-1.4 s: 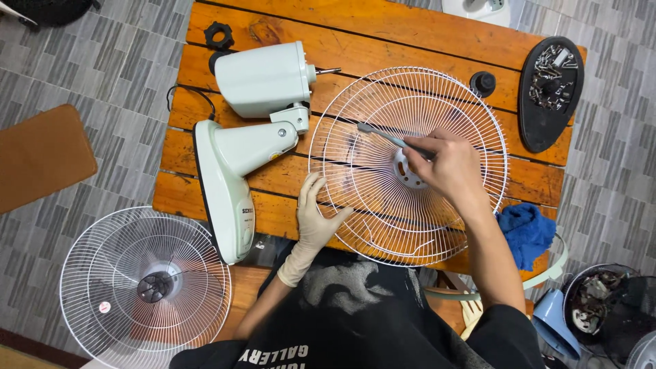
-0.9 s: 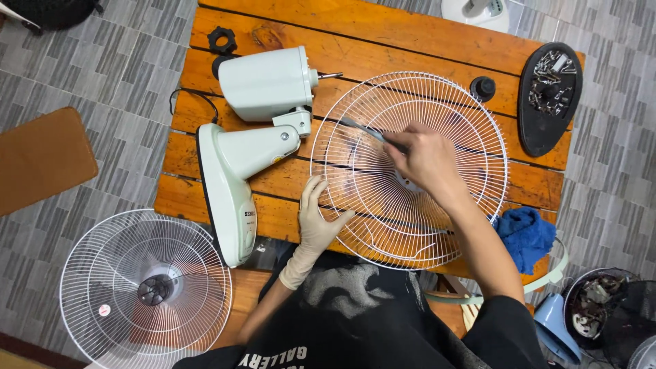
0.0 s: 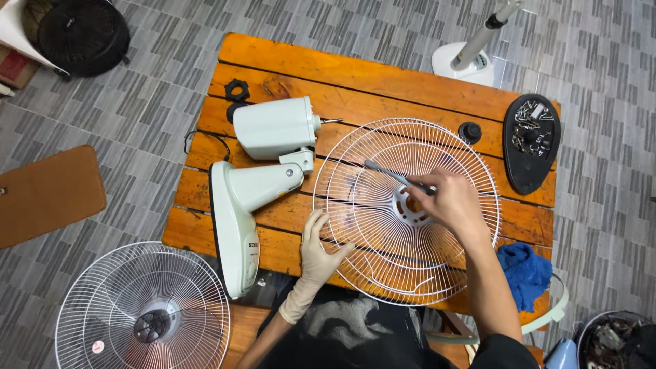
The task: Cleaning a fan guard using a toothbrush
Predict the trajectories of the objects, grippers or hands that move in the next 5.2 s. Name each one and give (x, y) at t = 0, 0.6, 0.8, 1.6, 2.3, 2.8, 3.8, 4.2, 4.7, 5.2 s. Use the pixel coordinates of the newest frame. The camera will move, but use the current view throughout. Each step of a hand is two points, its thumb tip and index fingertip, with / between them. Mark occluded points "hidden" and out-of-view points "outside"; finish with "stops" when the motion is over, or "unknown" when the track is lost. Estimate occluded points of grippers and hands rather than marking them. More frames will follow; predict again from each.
gray toothbrush: (399, 177) (399, 179) (395, 174) (374, 166) (377, 164) (394, 173) (379, 152) (391, 164) (399, 172) (392, 156)
right hand: (410, 190)/(408, 182) (408, 192)/(408, 183) (404, 187)/(404, 178) (379, 177)/(377, 168) (386, 174)/(384, 167) (405, 184)/(403, 175) (390, 163)/(389, 158) (401, 176)/(400, 170) (407, 183)/(408, 177) (399, 167)/(399, 161)

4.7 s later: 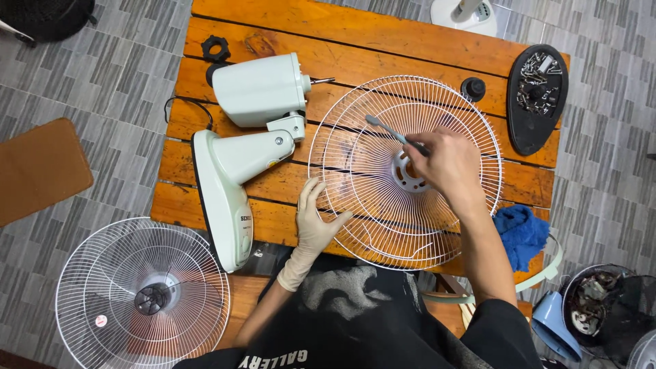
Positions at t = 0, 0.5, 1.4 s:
gray toothbrush: (398, 136) (391, 120) (393, 139)
right hand: (407, 149)/(407, 142) (398, 131)/(397, 125) (400, 159)/(401, 150)

